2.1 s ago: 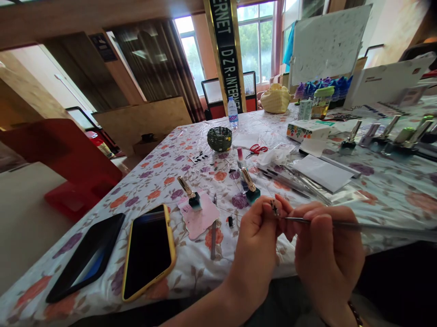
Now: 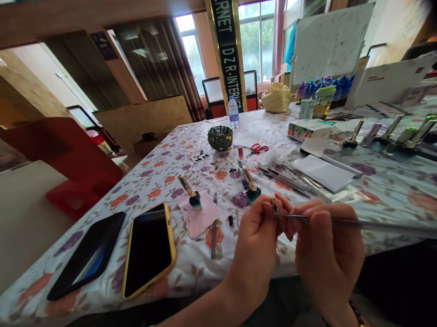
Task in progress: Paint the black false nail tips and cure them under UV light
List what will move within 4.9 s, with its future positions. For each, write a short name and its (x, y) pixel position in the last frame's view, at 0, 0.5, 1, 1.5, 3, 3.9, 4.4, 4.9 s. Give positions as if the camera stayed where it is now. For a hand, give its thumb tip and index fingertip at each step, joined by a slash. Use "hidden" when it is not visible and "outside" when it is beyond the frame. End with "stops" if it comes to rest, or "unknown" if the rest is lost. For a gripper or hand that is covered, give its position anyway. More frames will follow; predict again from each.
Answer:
thin silver nail art brush: (358, 223) (363, 224) (360, 224) (360, 225) (356, 219) (346, 212) stops
right hand: (318, 216)/(314, 220) (326, 217)/(318, 221) (320, 216)/(314, 220) (319, 216)/(314, 221) (310, 211)/(301, 217) (306, 206)/(299, 214) stops

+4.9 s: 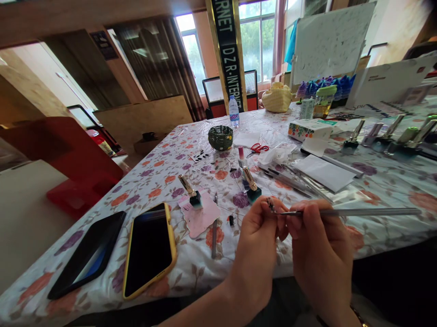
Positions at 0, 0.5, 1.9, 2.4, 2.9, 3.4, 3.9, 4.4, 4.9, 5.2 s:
thin silver nail art brush: (348, 213) (350, 208) (359, 206) stops
black patterned false nail tip on a small holder: (271, 205) (273, 202) (282, 209) stops
left hand: (279, 204)/(280, 214) (284, 206)/(284, 216) (284, 215)/(280, 228) stops
right hand: (309, 206)/(300, 212) (322, 202)/(310, 210) (313, 209)/(307, 214) (312, 207)/(307, 214) (313, 209)/(305, 214) (316, 206)/(309, 213) (314, 208)/(309, 215) (312, 208)/(307, 214) stops

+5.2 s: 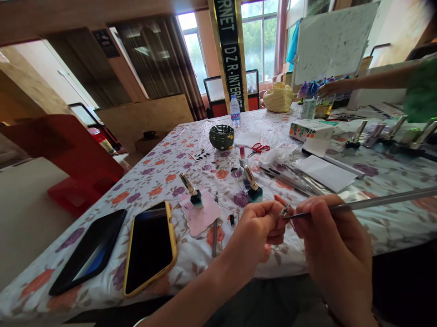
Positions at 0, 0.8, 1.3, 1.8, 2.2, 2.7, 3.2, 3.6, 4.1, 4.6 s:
thin silver nail art brush: (360, 204) (366, 211) (365, 216) (365, 219) (365, 218) (365, 217) (364, 216) (364, 216) (367, 216) (370, 218)
black patterned false nail tip on a small holder: (285, 211) (282, 203) (281, 204) (281, 205) (281, 205) (280, 205) (280, 204) (279, 204) (280, 204) (282, 215)
left hand: (286, 214)/(280, 229) (285, 204)/(292, 219) (285, 202)/(292, 215) (288, 205)/(291, 216) (289, 208)/(291, 217) (286, 206)/(291, 215) (287, 207)/(293, 216) (286, 205)/(292, 216) (287, 204)/(292, 217) (286, 207)/(275, 234)
right hand: (313, 206)/(308, 212) (337, 208)/(324, 212) (325, 212)/(317, 213) (322, 214)/(318, 213) (322, 215)/(316, 215) (327, 213)/(320, 214) (321, 214)/(314, 213) (325, 211)/(319, 213) (331, 210)/(323, 213) (344, 219)/(327, 220)

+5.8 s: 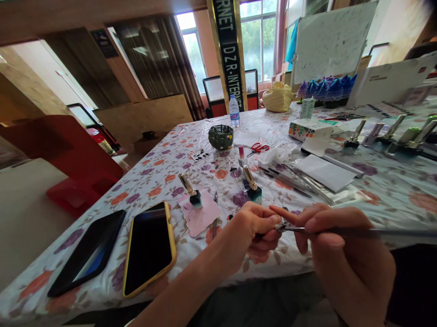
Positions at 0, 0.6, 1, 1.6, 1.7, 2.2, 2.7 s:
thin silver nail art brush: (362, 232) (361, 230) (361, 230) (364, 228) (364, 228) (362, 227) (365, 220)
black patterned false nail tip on a small holder: (281, 226) (281, 226) (281, 226) (285, 218) stops
left hand: (291, 221)/(280, 233) (291, 221)/(283, 234) (292, 220)/(289, 232) (295, 212)/(298, 231) (294, 213)/(299, 229) (292, 212)/(301, 231) (289, 210)/(289, 230)
right hand: (318, 235)/(311, 232) (313, 234)/(309, 229) (317, 234)/(309, 230) (329, 227)/(316, 228) (326, 227)/(316, 229) (327, 226)/(316, 228) (334, 220)/(323, 222)

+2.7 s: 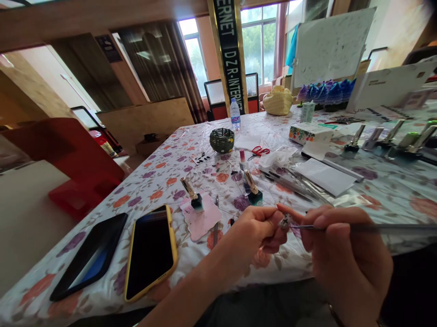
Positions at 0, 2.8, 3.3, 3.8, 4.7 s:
thin silver nail art brush: (364, 228) hidden (386, 191) (328, 165) (280, 143)
black patterned false nail tip on a small holder: (284, 223) (236, 195) (234, 193) (236, 198) (231, 200)
left hand: (290, 216)/(290, 236) (240, 201)/(238, 197) (239, 197)/(236, 194) (238, 202)/(237, 200) (235, 203)/(233, 209)

